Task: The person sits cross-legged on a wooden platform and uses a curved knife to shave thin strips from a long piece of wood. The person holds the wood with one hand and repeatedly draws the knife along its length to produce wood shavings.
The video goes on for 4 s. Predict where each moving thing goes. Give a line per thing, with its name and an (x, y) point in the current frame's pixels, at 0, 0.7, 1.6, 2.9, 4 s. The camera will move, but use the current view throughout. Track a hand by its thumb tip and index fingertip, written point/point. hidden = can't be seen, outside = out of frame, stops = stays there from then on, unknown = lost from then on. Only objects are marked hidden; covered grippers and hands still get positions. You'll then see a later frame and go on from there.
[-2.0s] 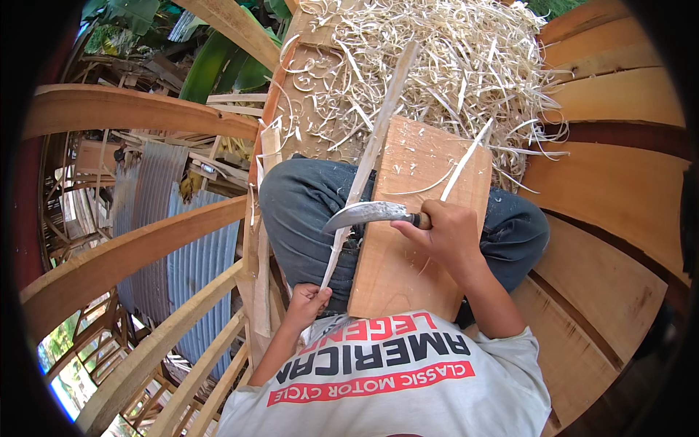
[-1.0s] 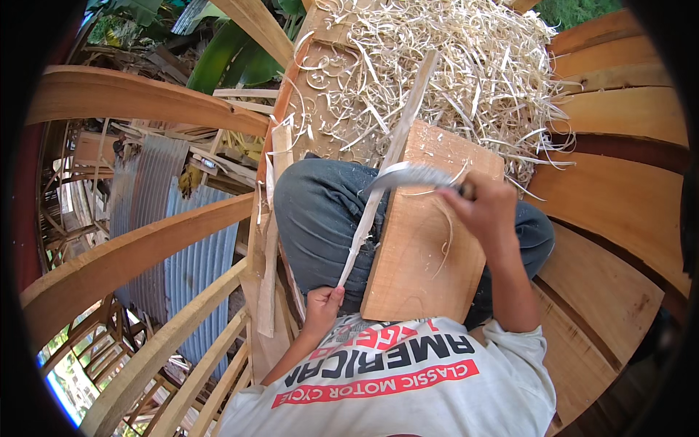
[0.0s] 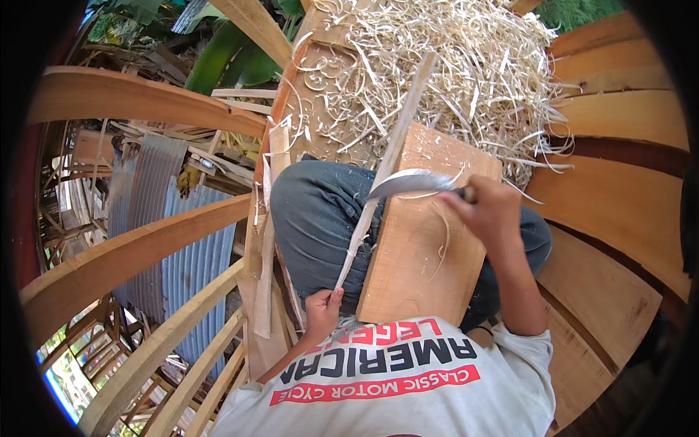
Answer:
curved knife with dark handle: (424, 181) (518, 46) (503, 48) (378, 220) (520, 148)
long thin wooden strip: (386, 168) (389, 168) (392, 173) (374, 172) (309, 144)
left hand: (340, 288)/(339, 302) (341, 288)/(338, 300) (341, 291)/(338, 302) (336, 290)/(343, 299) (315, 273)/(315, 279)
right hand: (437, 195)/(475, 199) (515, 60)/(527, 97) (499, 58)/(518, 96) (394, 234)/(431, 232) (517, 171)/(513, 197)

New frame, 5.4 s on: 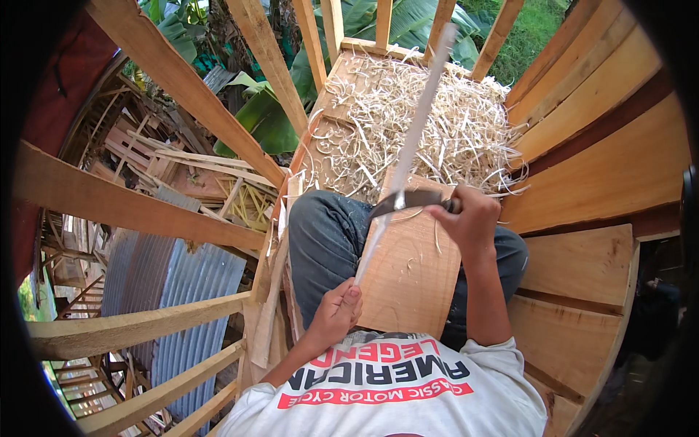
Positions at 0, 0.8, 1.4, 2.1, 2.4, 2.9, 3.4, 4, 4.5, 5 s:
curved knife with dark handle: (416, 198) (434, 155) (438, 158) (369, 223) (390, 170) (368, 217) (370, 201) (441, 157) (374, 217) (378, 170)
long thin wooden strip: (404, 166) (357, 158) (372, 157) (376, 162) (374, 167) (369, 169) (361, 164) (372, 171) (374, 168) (365, 176)
left hand: (359, 288)/(364, 305) (333, 261)/(336, 283) (342, 249)/(342, 273) (351, 244)/(349, 267) (350, 245)/(348, 267) (350, 244)/(348, 266) (349, 240)/(348, 262) (351, 245)/(351, 268) stops
right hand: (425, 204)/(466, 210) (439, 172)/(456, 187) (439, 169)/(449, 183) (380, 226)/(407, 224) (394, 181)/(423, 188) (375, 222)/(408, 216) (374, 207)/(408, 197) (444, 165)/(466, 181) (381, 224)/(414, 224) (396, 167)/(423, 174)

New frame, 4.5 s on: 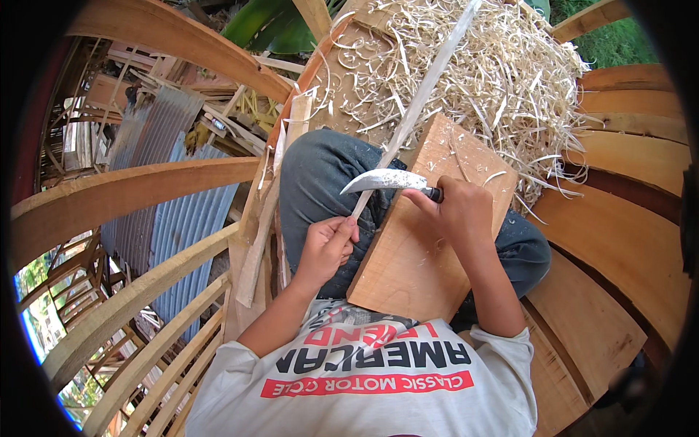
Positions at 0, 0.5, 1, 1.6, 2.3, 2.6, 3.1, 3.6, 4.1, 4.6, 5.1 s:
curved knife with dark handle: (398, 179) (415, 110) (400, 198) (404, 149) (405, 143) (418, 96) (508, 52) (484, 102) (458, 136) (452, 155) (486, 124)
long thin wooden strip: (413, 113) (397, 122) (415, 135) (393, 133) (408, 126) (407, 108) (409, 103) (401, 100) (417, 113) (429, 125) (441, 131)
left hand: (352, 218)/(352, 243) (357, 219)/(355, 242) (359, 223)/(362, 242) (358, 215)/(358, 236) (354, 220)/(354, 241) (349, 218)/(345, 242) (344, 219)/(341, 243) (341, 223)/(336, 246) (347, 232)/(340, 252) (350, 235)/(340, 255) (357, 236)/(346, 250)
right hand: (405, 195)/(446, 202) (442, 117)/(473, 134) (414, 204)/(452, 210) (407, 162)/(454, 163) (426, 140)/(465, 160) (422, 118)/(458, 129) (485, 80)/(491, 105) (479, 150)/(480, 137) (487, 166)/(480, 153) (487, 183)/(482, 158) (502, 184)/(495, 162)

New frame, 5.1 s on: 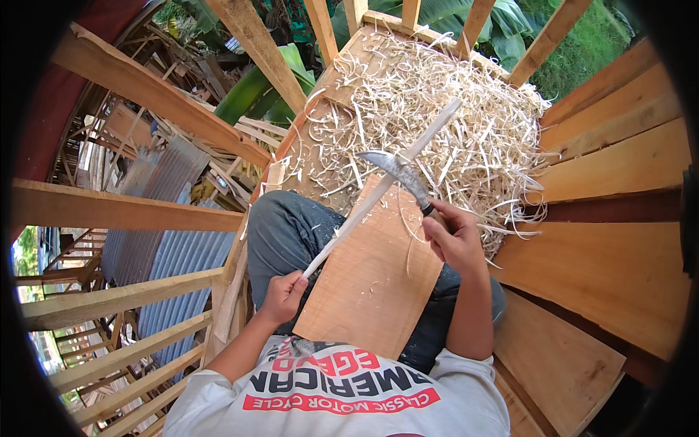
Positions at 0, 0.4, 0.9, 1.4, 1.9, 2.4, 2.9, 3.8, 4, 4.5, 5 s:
curved knife with dark handle: (405, 177) (410, 174) (394, 200) (388, 210) (392, 204) (391, 199) (420, 173) (475, 151) (394, 188) (427, 167) (495, 196)
long thin wooden strip: (380, 189) (377, 181) (373, 181) stops
right hand: (422, 228)/(419, 210) (429, 223)/(427, 206) (426, 226)/(423, 207) (428, 224)/(429, 204) (427, 226)/(430, 211) (418, 228)/(428, 220) (434, 219)/(441, 211) (476, 202)/(484, 198) (424, 224)/(436, 211) (433, 219)/(449, 207) (482, 199)/(481, 201)

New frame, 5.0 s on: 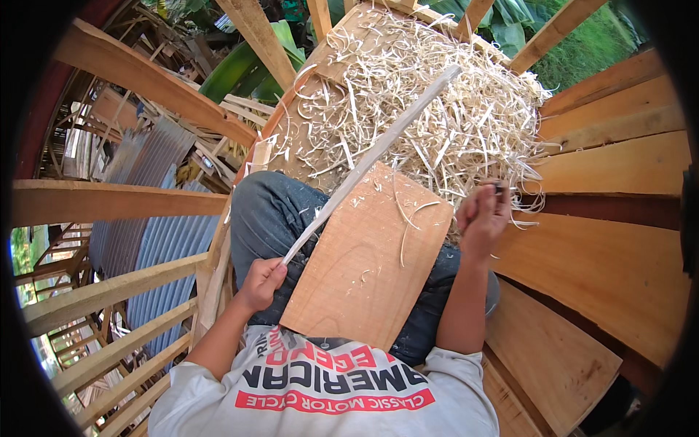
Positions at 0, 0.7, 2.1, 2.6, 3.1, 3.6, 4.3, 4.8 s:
curved knife with dark handle: (497, 184) (464, 148) (356, 196) (430, 170) (478, 132) (358, 213) (441, 147) (376, 175)
long thin wooden strip: (365, 164) (362, 164) (355, 163) (371, 174) (378, 174) (363, 179) (365, 173) (367, 172)
left hand: (285, 266)/(279, 282) (289, 265)/(284, 279) (285, 266)/(283, 280) (296, 269)/(287, 282) (301, 269)/(294, 280) stops
right hand: (483, 186)/(482, 188) (449, 184)/(453, 200) (373, 206)/(399, 214) (429, 191)/(442, 209) (465, 160)/(474, 190) (370, 226)/(402, 228) (443, 164)/(459, 195) (388, 190)/(420, 209)

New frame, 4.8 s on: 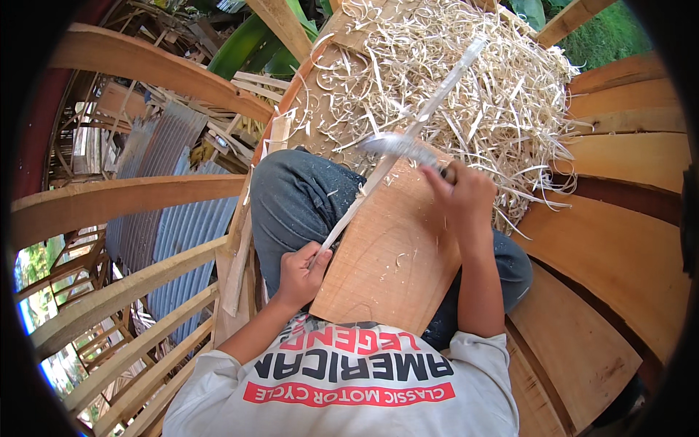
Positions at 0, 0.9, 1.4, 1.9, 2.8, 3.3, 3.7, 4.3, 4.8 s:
curved knife with dark handle: (411, 150) (445, 142) (403, 170) (391, 166) (488, 117) (387, 167) (394, 157) (448, 115) (449, 114)
long thin wooden strip: (400, 146) (400, 139) (372, 147) (382, 131) (395, 145) (380, 140) (382, 139) (393, 150) (391, 146)
left hand: (329, 251)/(321, 263) (314, 250)/(320, 266) (309, 249)/(317, 256) (317, 252)/(321, 255) (315, 258)/(321, 264) stops
right hand: (425, 167)/(457, 188) (449, 164)/(470, 179) (411, 187)/(441, 192) (403, 182)/(436, 191) (475, 140)/(486, 162) (397, 179)/(436, 184) (405, 167)/(445, 175) (450, 134)/(480, 158) (449, 134)/(476, 158)

